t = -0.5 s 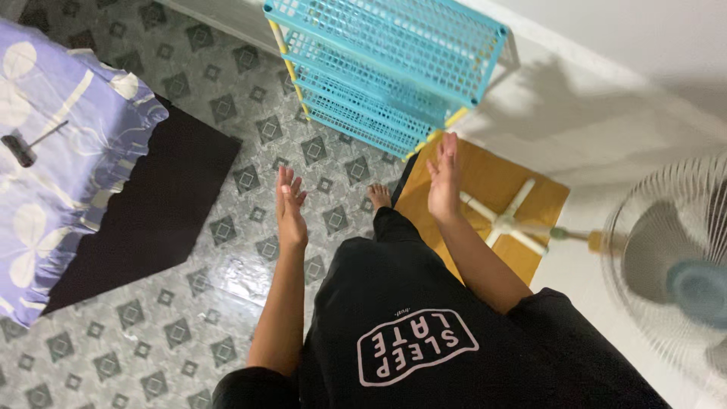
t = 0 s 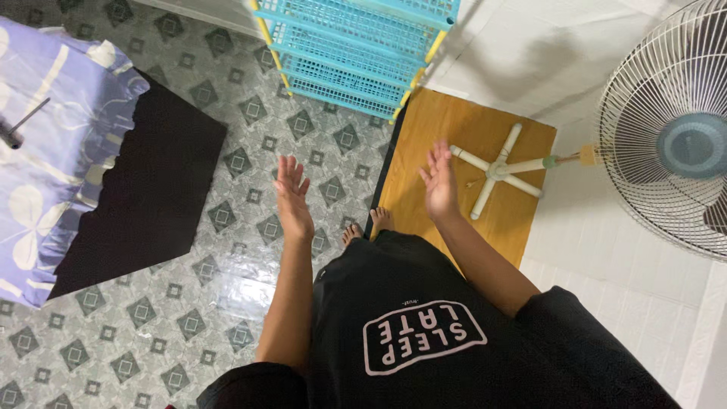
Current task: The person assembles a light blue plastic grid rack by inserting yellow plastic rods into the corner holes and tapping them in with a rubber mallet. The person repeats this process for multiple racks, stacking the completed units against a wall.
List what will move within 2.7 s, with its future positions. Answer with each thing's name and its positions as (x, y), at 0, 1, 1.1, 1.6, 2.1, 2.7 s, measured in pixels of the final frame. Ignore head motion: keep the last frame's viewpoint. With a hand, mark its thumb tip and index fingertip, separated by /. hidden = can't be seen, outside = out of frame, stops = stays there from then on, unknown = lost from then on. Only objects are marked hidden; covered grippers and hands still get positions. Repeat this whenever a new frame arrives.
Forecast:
left hand: (278, 185)/(283, 159) (267, 193)/(273, 167) (268, 192)/(274, 166) (298, 184)/(295, 163) (225, 194)/(234, 156) (226, 227)/(236, 193)

